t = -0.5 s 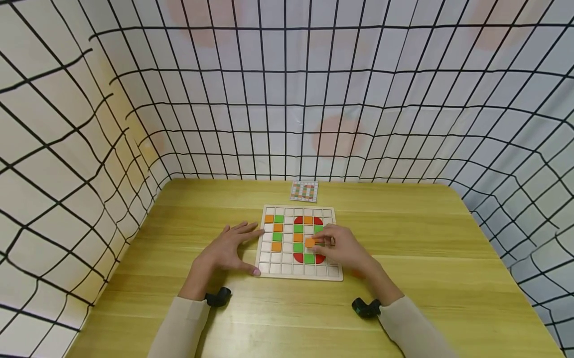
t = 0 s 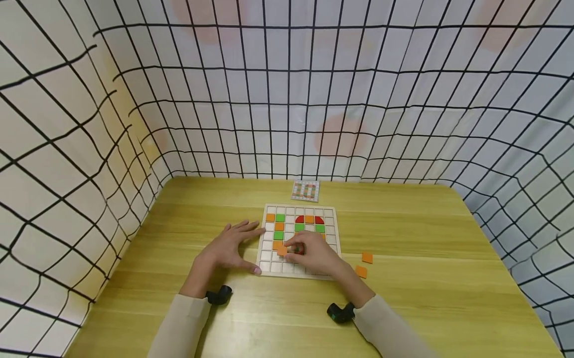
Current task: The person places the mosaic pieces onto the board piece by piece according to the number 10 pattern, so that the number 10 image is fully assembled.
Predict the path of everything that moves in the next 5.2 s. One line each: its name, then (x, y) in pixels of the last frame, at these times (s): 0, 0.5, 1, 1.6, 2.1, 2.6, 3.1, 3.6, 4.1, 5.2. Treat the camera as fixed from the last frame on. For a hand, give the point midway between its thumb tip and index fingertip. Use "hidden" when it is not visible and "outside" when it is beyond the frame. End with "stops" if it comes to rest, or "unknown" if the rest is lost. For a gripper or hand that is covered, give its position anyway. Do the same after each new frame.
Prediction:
orange square mosaic tile: (283, 252) (268, 255) stops
orange square mosaic tile: (367, 259) (367, 259) (367, 259) (367, 259) (367, 259) (367, 259) (367, 257) (364, 253) (345, 246) (284, 255)
right hand: (289, 251) (273, 255) (272, 255) (302, 249) (346, 249) (371, 255) (370, 256) (368, 254) (349, 248) (289, 256)

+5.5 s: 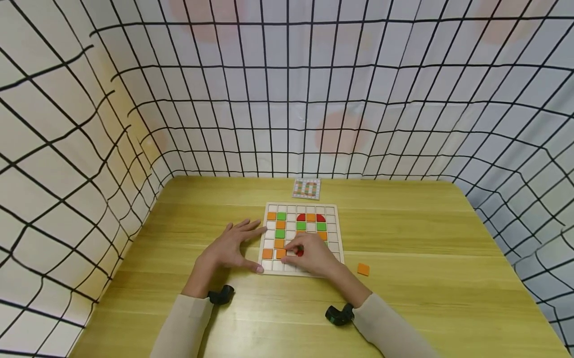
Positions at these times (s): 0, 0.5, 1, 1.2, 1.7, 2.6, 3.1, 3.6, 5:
orange square mosaic tile: (363, 270) (363, 270) (363, 270) (363, 270) (363, 270) (363, 270) (364, 267) (361, 262) (302, 252)
right hand: (287, 255) (285, 254) (294, 249) (305, 245) (334, 245) (359, 262) (363, 266) (362, 262) (304, 253)

